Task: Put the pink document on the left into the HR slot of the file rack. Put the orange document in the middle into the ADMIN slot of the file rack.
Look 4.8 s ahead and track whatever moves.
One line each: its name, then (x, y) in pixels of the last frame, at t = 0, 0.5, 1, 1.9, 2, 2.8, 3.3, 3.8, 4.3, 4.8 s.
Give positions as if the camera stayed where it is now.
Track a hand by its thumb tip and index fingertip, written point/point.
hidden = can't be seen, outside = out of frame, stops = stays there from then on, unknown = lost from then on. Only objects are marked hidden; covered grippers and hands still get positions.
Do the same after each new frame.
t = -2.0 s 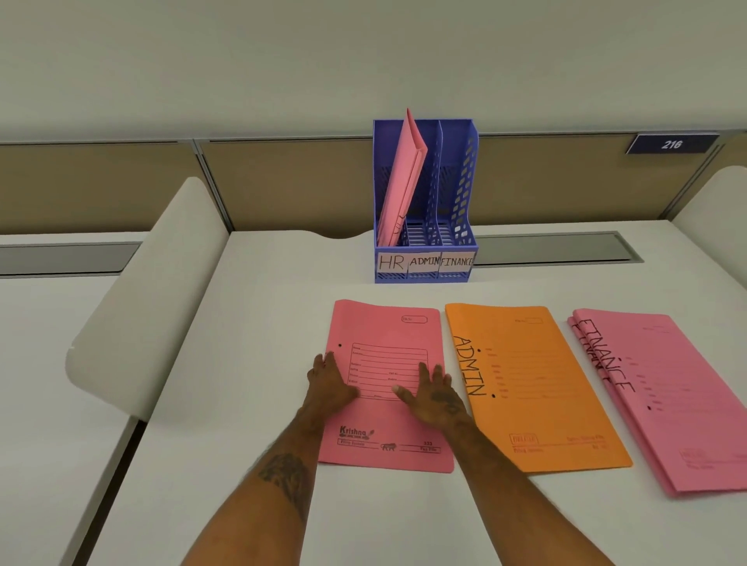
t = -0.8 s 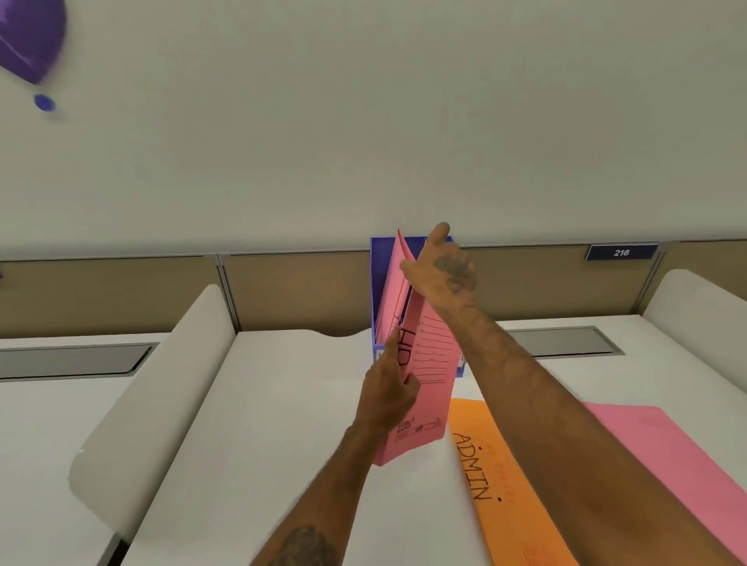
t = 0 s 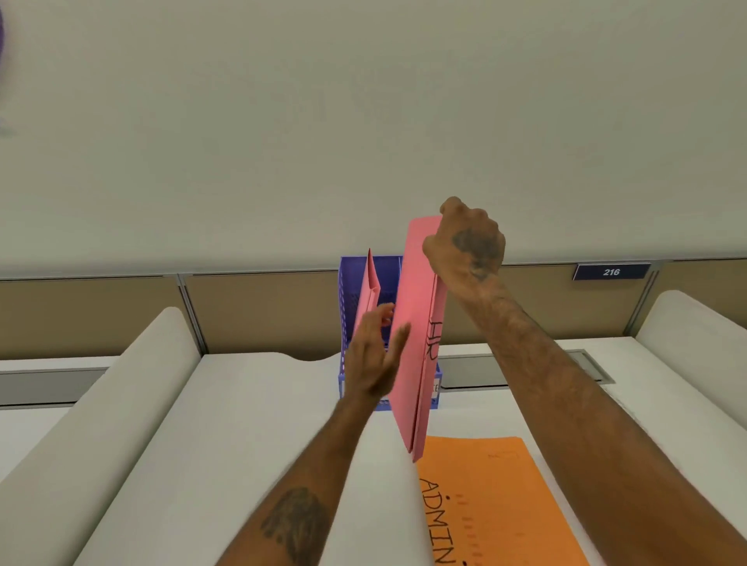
pink HR folder: (418, 333) (411, 282) (376, 264) (355, 294) (356, 303) (360, 320) (371, 315) stops
left hand: (407, 322)/(390, 305) (369, 321)/(380, 280) (350, 324)/(351, 278) (339, 314)/(344, 280) (339, 313)/(344, 280) (331, 313)/(338, 280) (328, 325)/(334, 281) (327, 349)/(328, 298) (376, 414)/(372, 357) (451, 501)/(423, 447)
right hand: (439, 235)/(450, 213) (423, 188)/(433, 175) (387, 183)/(398, 171) (350, 242)/(360, 240) (349, 251)/(360, 249) (336, 273)/(360, 292) (349, 288)/(374, 266) (374, 319)/(398, 285) (441, 388)/(464, 350) (512, 490)/(520, 449)

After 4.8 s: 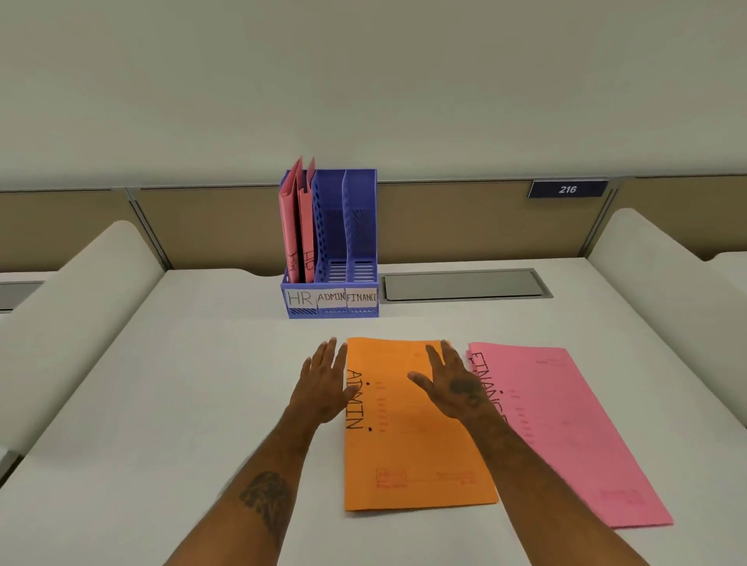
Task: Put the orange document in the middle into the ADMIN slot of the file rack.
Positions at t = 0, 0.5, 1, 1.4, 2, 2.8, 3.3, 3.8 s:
orange ADMIN folder: (414, 420) (414, 420) (407, 428) (410, 417) (410, 318) (382, 248) (359, 195) (342, 186)
left hand: (359, 383)/(341, 341) (371, 411)/(331, 389) (386, 415)/(356, 398) (391, 402)/(370, 381) (400, 338)/(376, 306) (377, 275)/(338, 236) (309, 236)/(299, 181) (306, 234)/(309, 188)
right hand: (412, 374)/(431, 345) (420, 420)/(443, 395) (421, 409)/(449, 399) (420, 406)/(446, 399) (397, 200)/(414, 219) (381, 123)/(398, 139) (354, 95)/(376, 105) (332, 104)/(346, 117)

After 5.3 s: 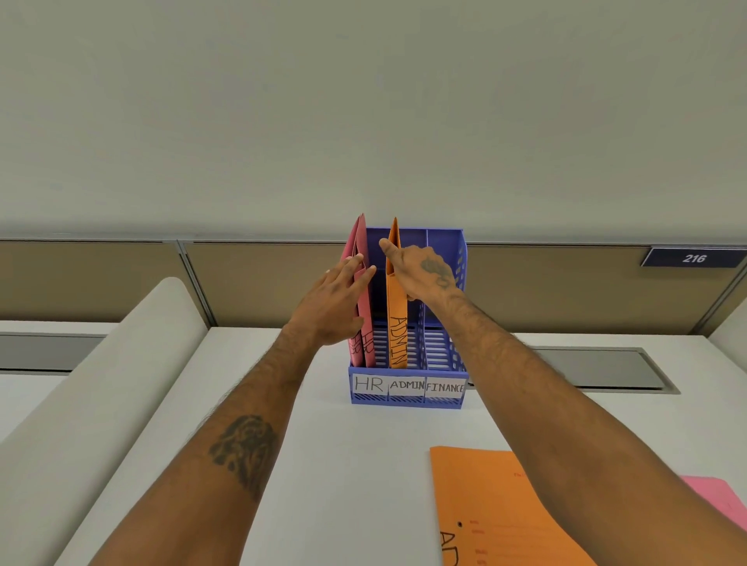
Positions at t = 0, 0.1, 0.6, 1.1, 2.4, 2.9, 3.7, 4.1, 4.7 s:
orange ADMIN folder: (496, 513) (496, 513) (496, 513) (496, 513) (496, 513) (500, 553) (519, 552) (555, 477) (569, 410)
left hand: (362, 317)/(369, 261) (361, 316)/(367, 259) (364, 318)/(366, 258) (397, 354)/(386, 285) outside/(468, 526) outside/(445, 553) (507, 558)/(485, 515) (554, 508)/(519, 455) (632, 522)/(606, 470)
right hand: (381, 240)/(396, 274) (383, 241)/(391, 251) (412, 255)/(433, 242) (451, 316)/(470, 280) outside/(568, 538) outside/(579, 541) (572, 542)/(582, 534) (568, 337)/(581, 317) (621, 306)/(647, 329)

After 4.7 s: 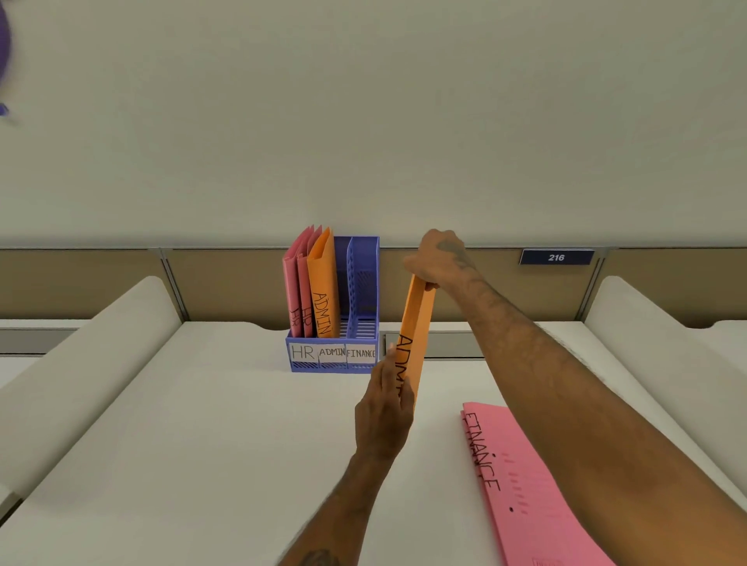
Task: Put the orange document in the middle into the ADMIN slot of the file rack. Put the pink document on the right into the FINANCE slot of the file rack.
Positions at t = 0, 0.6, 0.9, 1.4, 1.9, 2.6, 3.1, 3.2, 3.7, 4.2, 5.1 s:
orange ADMIN folder: (413, 341) (383, 296) (347, 256) (330, 242) (333, 263) (334, 274) (336, 286) stops
left hand: (416, 383)/(397, 350) (335, 313)/(321, 285) (311, 296)/(301, 252) (313, 290)/(314, 247) (307, 291)/(313, 250) (306, 290)/(311, 251) (303, 290)/(309, 251) (304, 290)/(308, 250) (292, 294)/(294, 250) (301, 313)/(293, 265) (432, 422)/(415, 369)
right hand: (411, 258)/(420, 269) (379, 198)/(392, 208) (355, 175)/(362, 183) (331, 179)/(337, 189) (321, 207)/(330, 211) (321, 226)/(330, 230) (320, 244)/(333, 259) (315, 240)/(331, 259) (317, 252)/(336, 238) (326, 297)/(346, 266) (483, 419)/(494, 379)

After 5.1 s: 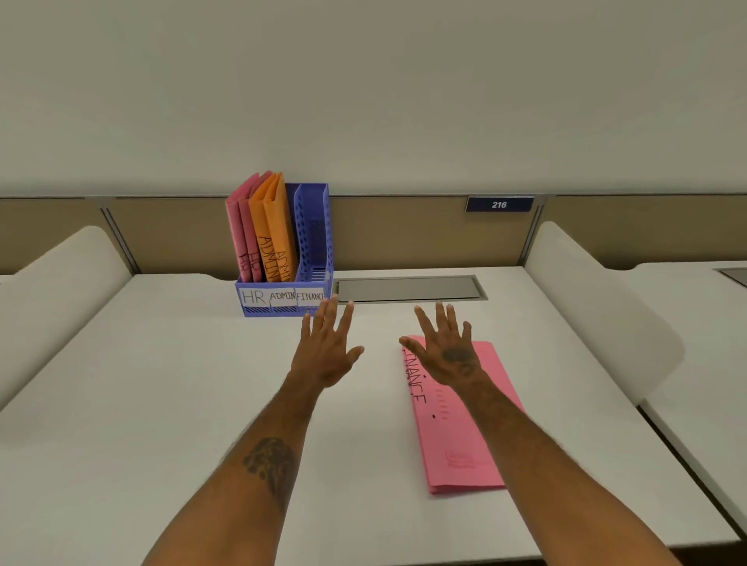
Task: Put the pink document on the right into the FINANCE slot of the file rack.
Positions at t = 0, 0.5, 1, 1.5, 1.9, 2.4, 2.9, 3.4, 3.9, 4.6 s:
pink FINANCE folder: (461, 411) (461, 411) (461, 411) (468, 410) (449, 411) (336, 411) (300, 420) (313, 409) (316, 326) (308, 270)
left hand: (363, 344)/(348, 299) (405, 385)/(393, 346) (439, 405)/(408, 375) (443, 405)/(415, 391) (416, 393)/(401, 375) (300, 392)/(293, 377) (266, 402)/(253, 397) (289, 386)/(271, 363) (294, 327)/(285, 308) (297, 305)/(282, 278)
right hand: (405, 337)/(421, 307) (451, 374)/(468, 348) (475, 403)/(489, 381) (486, 401)/(504, 393) (491, 397)/(502, 397) (381, 393)/(386, 399) (348, 403)/(357, 406) (358, 401)/(371, 397) (311, 240)/(340, 238) (303, 189)/(316, 202)

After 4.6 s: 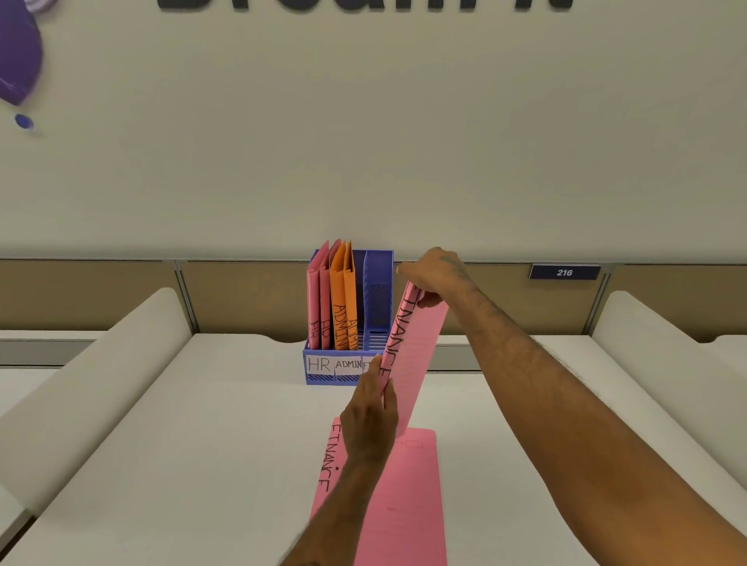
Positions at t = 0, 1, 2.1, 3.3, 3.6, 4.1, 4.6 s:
pink FINANCE folder: (410, 350) (374, 285) (367, 284) (366, 297) stops
left hand: (395, 387)/(381, 358) (345, 287)/(332, 258) (342, 302)/(346, 262) (336, 303)/(344, 263) (333, 302)/(338, 260) (344, 390)/(340, 349) (345, 482)/(333, 436)
right hand: (405, 267)/(419, 281) (374, 200)/(385, 208) (359, 240)/(367, 246) (367, 254)/(371, 263) (375, 260)/(379, 270) (381, 361)/(400, 351) (384, 469)/(404, 441)

